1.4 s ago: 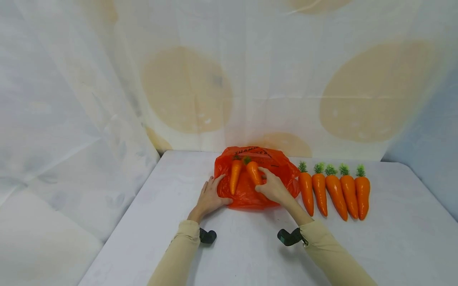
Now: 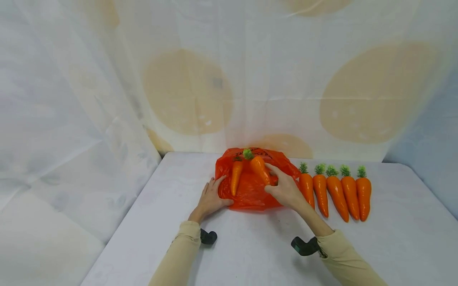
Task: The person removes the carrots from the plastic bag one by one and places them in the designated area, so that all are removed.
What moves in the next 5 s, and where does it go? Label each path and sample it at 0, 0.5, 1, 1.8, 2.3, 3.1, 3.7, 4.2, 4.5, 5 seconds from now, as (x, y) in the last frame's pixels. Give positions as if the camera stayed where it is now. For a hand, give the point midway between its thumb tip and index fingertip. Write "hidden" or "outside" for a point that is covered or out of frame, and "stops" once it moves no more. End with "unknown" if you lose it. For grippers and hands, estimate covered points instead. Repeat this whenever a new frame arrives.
orange carrot with green leaves: (260, 169) (272, 165) (292, 160) (333, 163) (359, 175) (384, 191) (382, 197) stops
right hand: (266, 175) (279, 170) (296, 164) (338, 167) (362, 177) (389, 196) (387, 200) (389, 201) (394, 202) (389, 192)

